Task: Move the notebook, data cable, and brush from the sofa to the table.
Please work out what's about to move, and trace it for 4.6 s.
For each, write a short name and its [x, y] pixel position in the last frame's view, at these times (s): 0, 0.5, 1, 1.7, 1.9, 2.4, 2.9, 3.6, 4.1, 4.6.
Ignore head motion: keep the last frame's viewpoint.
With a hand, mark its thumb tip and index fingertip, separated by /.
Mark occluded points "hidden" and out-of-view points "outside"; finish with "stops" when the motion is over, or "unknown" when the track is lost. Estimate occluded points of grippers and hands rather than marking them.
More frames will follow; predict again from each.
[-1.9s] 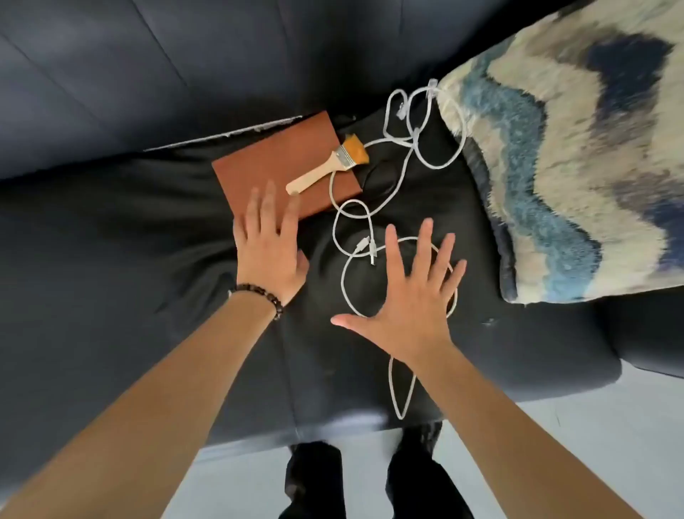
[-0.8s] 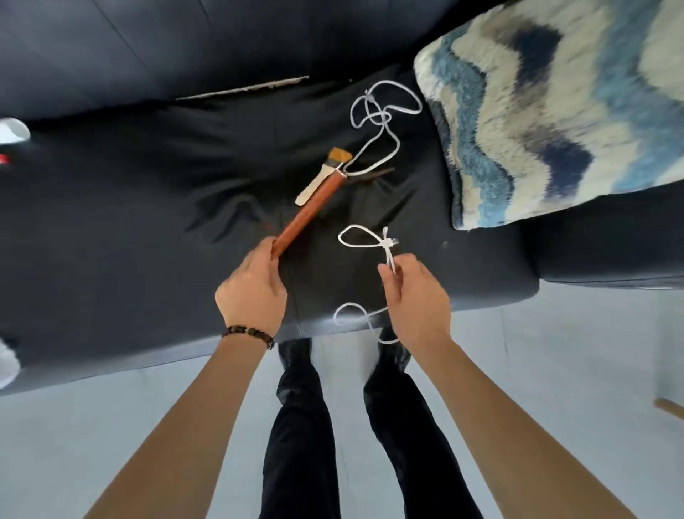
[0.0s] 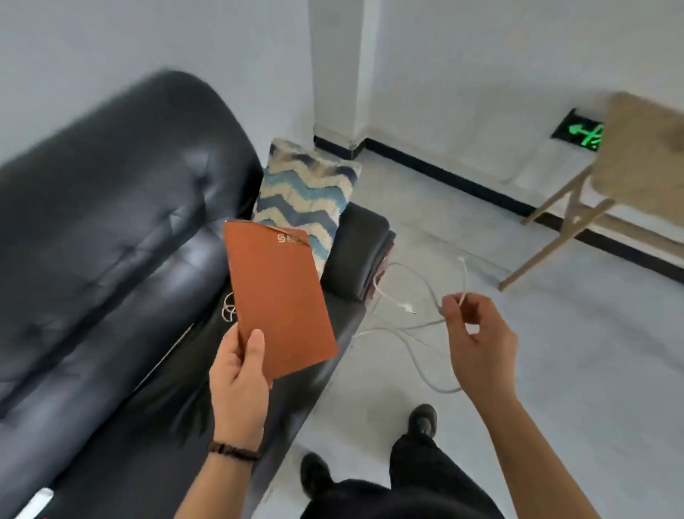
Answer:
brown leather notebook: [280, 297] outside outside outside outside outside outside outside stops
white data cable: [417, 324] outside outside outside outside outside outside outside outside outside
left hand: [253, 328]/[263, 316] outside outside outside outside outside outside outside outside outside
right hand: [450, 299]/[446, 303] outside outside outside outside outside outside outside outside outside

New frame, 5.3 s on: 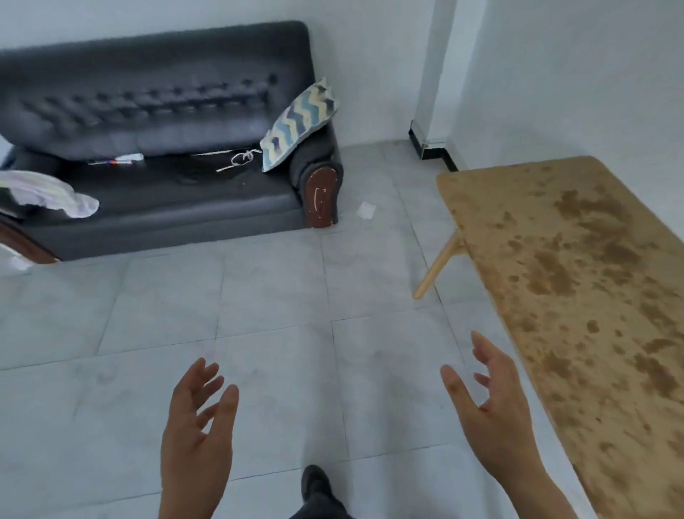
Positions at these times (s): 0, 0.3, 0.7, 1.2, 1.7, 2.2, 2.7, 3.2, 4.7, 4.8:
light gray data cable: [244, 158] [244, 158] [244, 158] [244, 158] [244, 158] [244, 158] [245, 161] [236, 134] [196, 146] [197, 162]
wooden brush with orange bristles: [230, 166] [230, 166] [230, 166] [230, 166] [230, 166] [230, 166] [227, 165] [200, 129] [225, 51] [230, 63]
left hand: [232, 390]/[209, 357] [131, 341]/[108, 320] [155, 211]/[140, 196] [137, 110]/[125, 102] [145, 77]/[141, 70] [196, 128]/[194, 128] [224, 167]/[223, 169] [199, 134]/[201, 135] [219, 62]/[233, 72] [229, 76]/[240, 82]
right hand: [448, 373]/[470, 331] [308, 291]/[328, 256] [263, 188]/[277, 169] [215, 90]/[225, 83] [192, 61]/[200, 54] [218, 119]/[225, 116] [230, 167]/[239, 166] [233, 136]/[229, 128] [204, 156]/[195, 129] [205, 173]/[197, 146]

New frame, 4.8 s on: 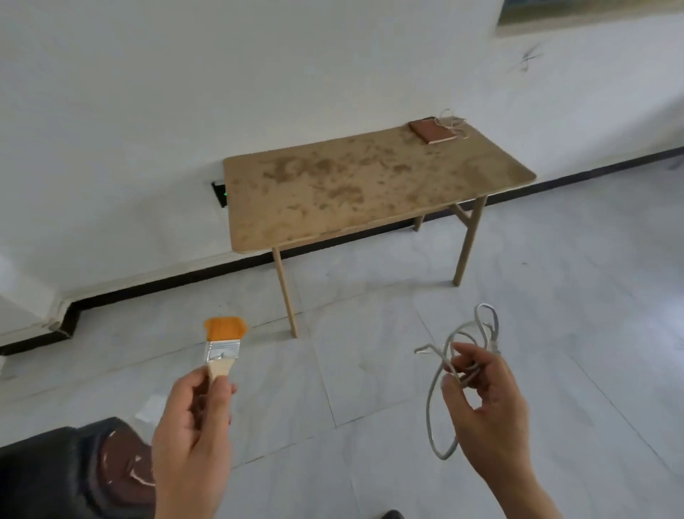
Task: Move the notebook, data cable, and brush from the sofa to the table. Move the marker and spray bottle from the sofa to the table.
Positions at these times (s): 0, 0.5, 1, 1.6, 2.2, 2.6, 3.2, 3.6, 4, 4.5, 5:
light gray data cable: [460, 362] [526, 224] [524, 112] [465, 77] [458, 119] stops
wooden brush with orange bristles: [221, 357] [394, 222] [433, 112] [424, 125] [424, 135] stops
left hand: [227, 379]/[225, 369] [398, 229]/[405, 223] [433, 114]/[439, 113] [430, 120]/[429, 120] [433, 129]/[431, 131] [428, 103]/[416, 109] [530, 283]/[522, 293] [610, 505]/outside outside unknown
right hand: [441, 380]/[451, 351] [511, 235]/[519, 207] [513, 117]/[519, 97] [470, 75]/[470, 62] [458, 123]/[459, 121] [462, 93]/[454, 100] [465, 191]/[438, 192] [435, 333]/[389, 327] outside unknown

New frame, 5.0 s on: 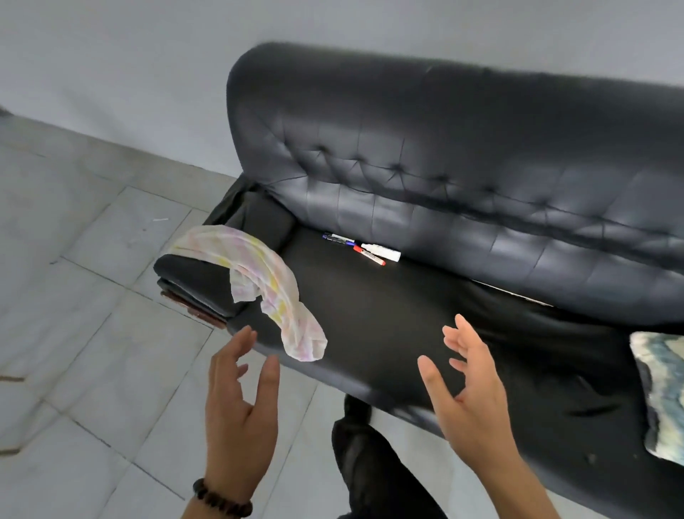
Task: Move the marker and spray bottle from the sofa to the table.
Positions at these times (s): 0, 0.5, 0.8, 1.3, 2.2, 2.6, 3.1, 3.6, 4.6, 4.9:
blue-capped marker: [339, 240] [339, 240] [339, 240] [339, 240] [277, 274] [226, 154] [243, 347] outside hidden hidden
red-capped marker: [370, 256] [370, 256] [370, 256] [370, 256] [336, 291] [361, 236] outside hidden hidden hidden
left hand: [272, 365]/[254, 333] [300, 219]/[297, 208] [326, 239]/[326, 228] [343, 247]/[343, 236] [271, 274]/[282, 282] [219, 145]/[230, 170] [227, 334]/[231, 377] unknown
right hand: [425, 365]/[455, 318] [365, 228]/[385, 210] [363, 240]/[378, 229] [360, 256]/[370, 249] [337, 294]/[337, 288] [345, 239]/[345, 240] outside unknown

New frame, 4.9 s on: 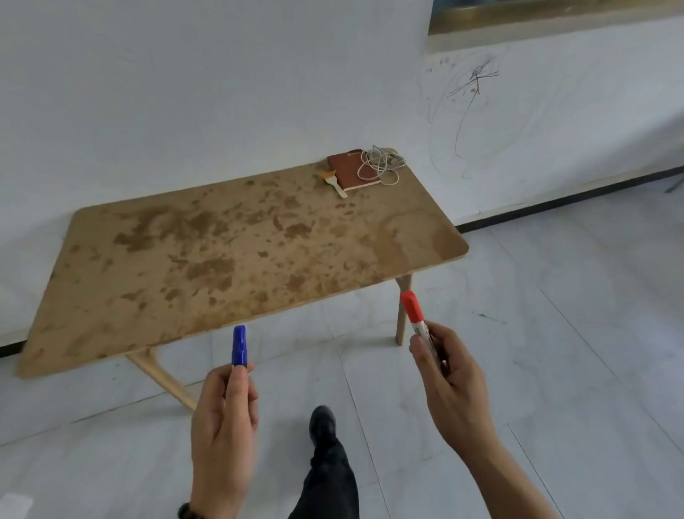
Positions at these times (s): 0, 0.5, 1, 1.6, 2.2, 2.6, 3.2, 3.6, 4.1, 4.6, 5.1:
blue-capped marker: [239, 355] [281, 149] [328, 141] [352, 162] [355, 165] [355, 165] hidden hidden hidden hidden hidden
red-capped marker: [421, 327] [381, 151] [387, 153] [377, 166] [386, 168] [386, 168] hidden hidden hidden hidden hidden
left hand: [240, 365]/[259, 371] [282, 158]/[291, 166] [330, 154]/[333, 149] [356, 167]/[349, 165] [344, 136]/[337, 138] [273, 236]/[253, 231] outside unknown
right hand: [417, 339]/[410, 335] [374, 149]/[373, 147] [385, 151]/[386, 148] [385, 165]/[382, 166] [384, 142]/[382, 141] [342, 189]/[334, 182] outside outside unknown

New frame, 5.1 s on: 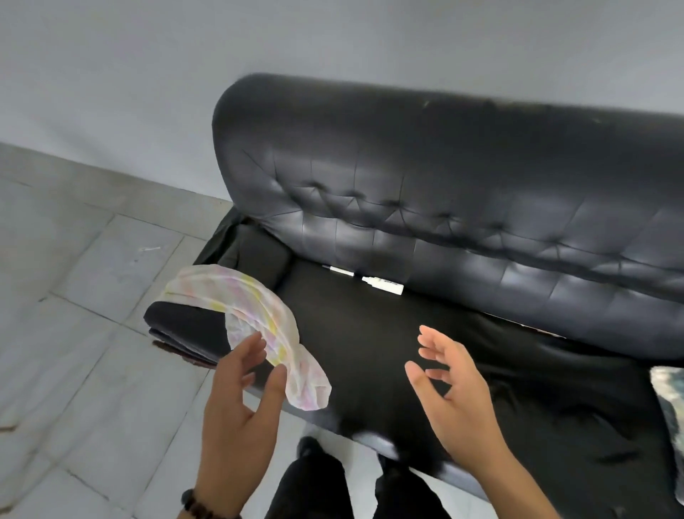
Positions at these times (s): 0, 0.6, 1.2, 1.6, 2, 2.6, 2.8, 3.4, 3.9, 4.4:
white marker with black cap: [339, 270] [339, 270] [339, 270] [340, 277] [341, 299] [267, 293] [199, 237] [247, 418] hidden hidden
white spray bottle: [385, 285] [385, 285] [385, 285] [383, 293] [374, 309] [390, 339] [404, 328] outside hidden hidden
left hand: [283, 373]/[264, 335] [315, 284]/[314, 271] [348, 289]/[343, 271] [347, 288]/[341, 276] [338, 300]/[338, 294] [264, 296]/[269, 304] [180, 247]/[196, 256] [198, 448]/[228, 448] unknown
right hand: [410, 370]/[418, 333] [348, 296]/[357, 281] [365, 296]/[379, 279] [365, 295]/[380, 286] [369, 311]/[377, 302] [366, 341]/[389, 332] [366, 329]/[401, 319] outside unknown

